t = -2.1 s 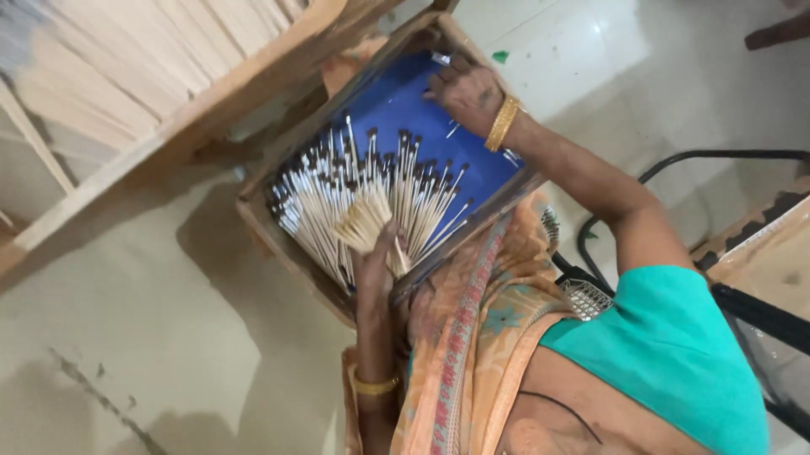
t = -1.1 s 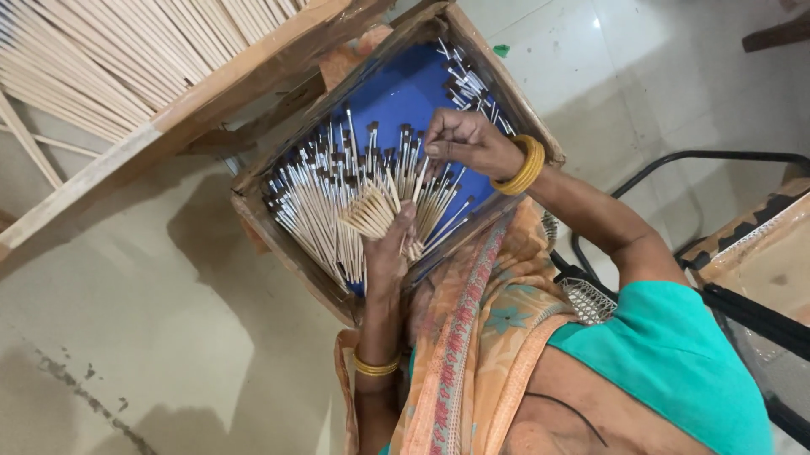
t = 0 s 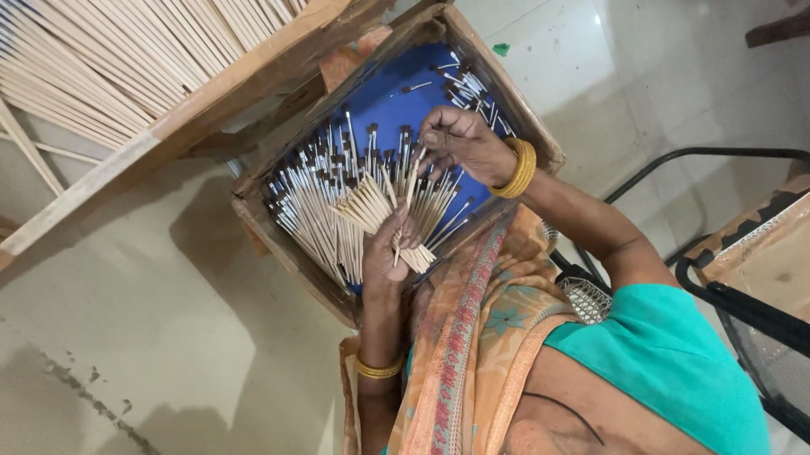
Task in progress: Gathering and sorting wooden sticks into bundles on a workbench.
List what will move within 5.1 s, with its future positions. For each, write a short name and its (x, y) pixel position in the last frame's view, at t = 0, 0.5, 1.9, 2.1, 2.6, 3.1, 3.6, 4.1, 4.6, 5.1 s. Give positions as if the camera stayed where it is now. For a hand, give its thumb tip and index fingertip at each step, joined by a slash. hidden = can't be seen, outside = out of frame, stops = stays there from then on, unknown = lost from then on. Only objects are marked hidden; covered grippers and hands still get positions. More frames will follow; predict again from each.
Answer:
bundle of wooden sticks: (376, 217) (378, 213) (394, 221) (387, 230) (368, 220) (385, 221) (373, 238) (378, 219) (394, 222) (366, 228)
wooden brush handle: (409, 200) (415, 181) hidden hidden hidden hidden hidden hidden hidden hidden
wooden brush handle: hidden hidden hidden hidden (396, 203) (412, 184) hidden hidden hidden hidden
wooden brush handle: hidden hidden hidden hidden hidden hidden hidden (408, 207) (412, 182) hidden
left hand: (402, 213)/(411, 199) (406, 202)/(407, 195) (408, 219)/(405, 209) (397, 231)/(395, 221) (396, 214)/(394, 203) (408, 215)/(403, 208) (392, 232)/(389, 227) (402, 216)/(410, 200) (403, 221)/(395, 215) (392, 220)/(391, 210)
right hand: (432, 133)/(426, 137) (423, 149)/(421, 151) (419, 153)/(417, 155) (443, 99)/(420, 105) (415, 122)/(414, 116) (417, 153)/(419, 151) (445, 79)/(441, 63) (422, 132)/(422, 137) (415, 137)/(416, 141) (419, 98)/(414, 89)

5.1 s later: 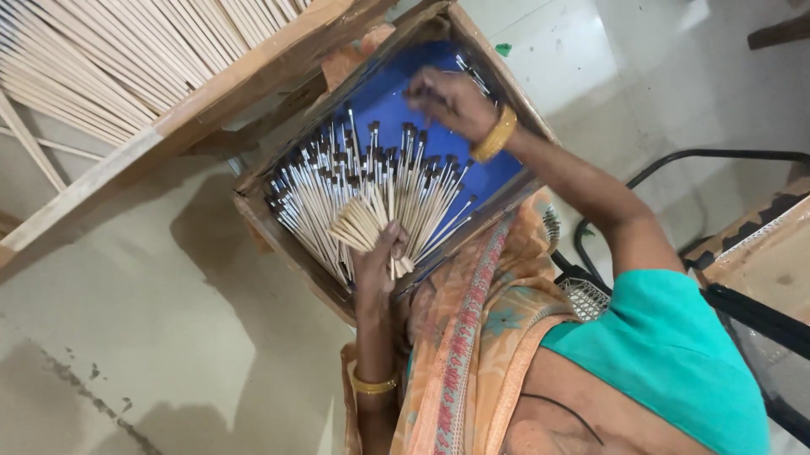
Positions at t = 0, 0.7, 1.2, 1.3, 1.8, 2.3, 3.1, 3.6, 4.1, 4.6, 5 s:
bundle of wooden sticks: (366, 231) (374, 223) (336, 175) (313, 143) (280, 198) (366, 220) (371, 218) (367, 224) (364, 233) (367, 228) (374, 219)
wooden brush handle: hidden (408, 209) (357, 152) (324, 119) (298, 152) (402, 198) (406, 181) hidden hidden hidden hidden
brush head with metal ferrule: hidden (418, 154) (420, 144) (418, 151) (417, 151) (414, 137) (413, 141) hidden hidden hidden hidden
left hand: (392, 224)/(391, 213) (406, 218)/(406, 204) (360, 159)/(353, 146) (332, 129)/(327, 116) (314, 180)/(290, 148) (392, 216)/(396, 194) (403, 205)/(398, 194) (376, 217)/(374, 209) (390, 227)/(389, 219) (390, 225)/(388, 215) (394, 216)/(391, 200)
right hand: (420, 102)/(415, 93) (427, 142)/(417, 141) (428, 135)/(423, 136) (427, 137)/(423, 139) (427, 142)/(422, 145) (424, 113)/(418, 120) (413, 149)/(412, 147) (458, 31)/(451, 35) (410, 29)/outside (447, 35)/outside (507, 66)/(521, 80)

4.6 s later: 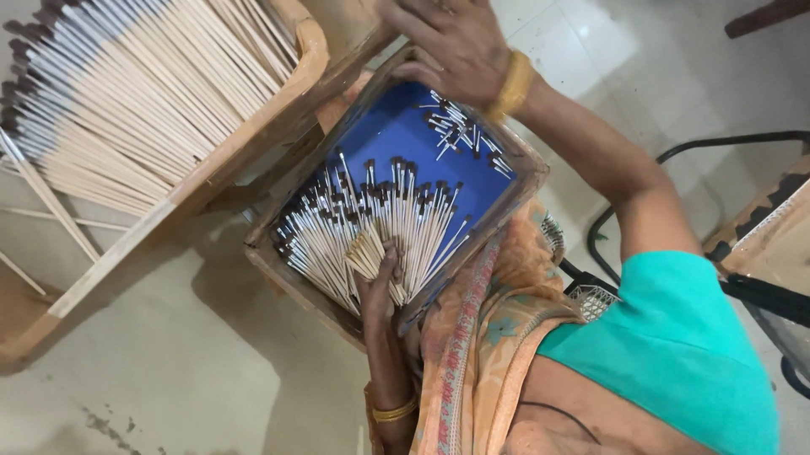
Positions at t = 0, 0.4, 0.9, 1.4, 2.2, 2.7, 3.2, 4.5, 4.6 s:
bundle of wooden sticks: (370, 257) (374, 248) (372, 247) (378, 240) (375, 261) (372, 251) (361, 232) (365, 225) (365, 226)
wooden brush handle: hidden hidden hidden hidden hidden (402, 239) (359, 190) (407, 200) (408, 199)
brush head with metal ferrule: hidden hidden hidden hidden hidden (405, 186) (413, 172) (419, 157) (419, 159)
left hand: (391, 251)/(388, 241) (392, 243)/(387, 228) (395, 243)/(399, 230) (401, 237)/(409, 225) (396, 258)/(389, 255) (396, 242)/(406, 238) (369, 216)/(352, 201) (398, 219)/(401, 205) (400, 222)/(402, 207)
right hand: (413, 74)/(408, 29) (478, 90)/(493, 100) (438, 148)/(425, 139) (415, 165)/(410, 166) (427, 143)/(418, 136) (414, 178)/(404, 174) (417, 165)/(413, 166) (428, 139)/(422, 141) (426, 142)/(422, 145)

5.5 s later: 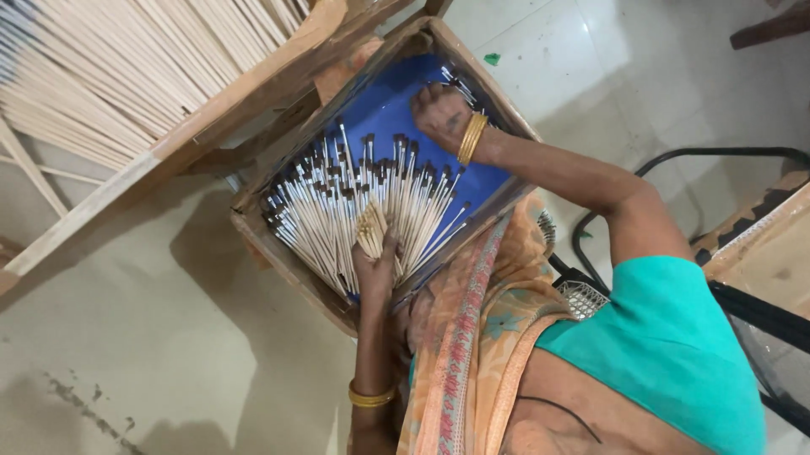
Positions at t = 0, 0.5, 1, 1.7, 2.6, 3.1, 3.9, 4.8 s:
bundle of wooden sticks: (372, 231) (377, 224) (390, 226) (378, 229) (377, 244) (377, 223) hidden (496, 20)
wooden brush handle: hidden (408, 208) (417, 189) hidden hidden hidden hidden hidden
left hand: (395, 233)/(387, 221) (403, 220)/(408, 204) (411, 217)/(407, 202) (402, 222)/(405, 214) (394, 247)/(392, 239) (401, 221)/(411, 235) outside (506, 7)/outside
right hand: (432, 113)/(425, 101) (430, 136)/(423, 136) (430, 151)/(430, 149) (420, 125)/(418, 121) (453, 113)/(450, 101) (430, 135)/(429, 131) (452, 180)/(452, 171) (449, 178)/(450, 171)

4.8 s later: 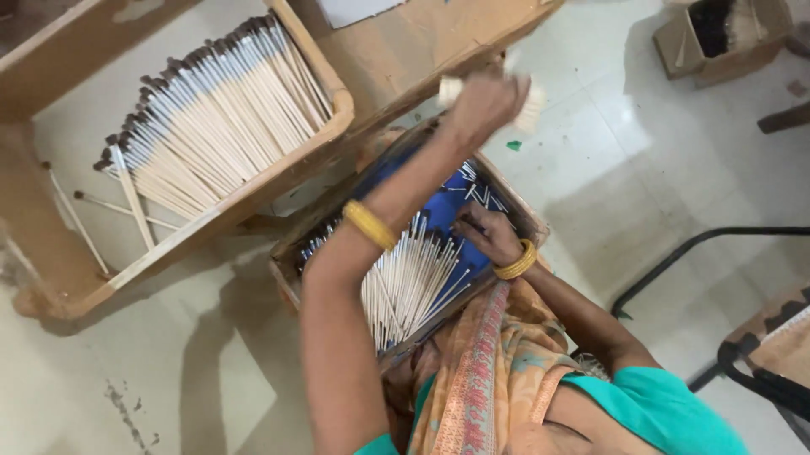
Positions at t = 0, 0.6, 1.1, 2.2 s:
bundle of wooden sticks: (491, 99) (385, 252) (392, 259) (393, 265)
left hand: (498, 89)/(503, 82) (412, 250)/(415, 236) (420, 257)/(425, 249) (412, 260)/(420, 247)
right hand: (456, 224)/(457, 219) (446, 180)/(442, 184) (438, 202)/(439, 204) (432, 196)/(427, 197)

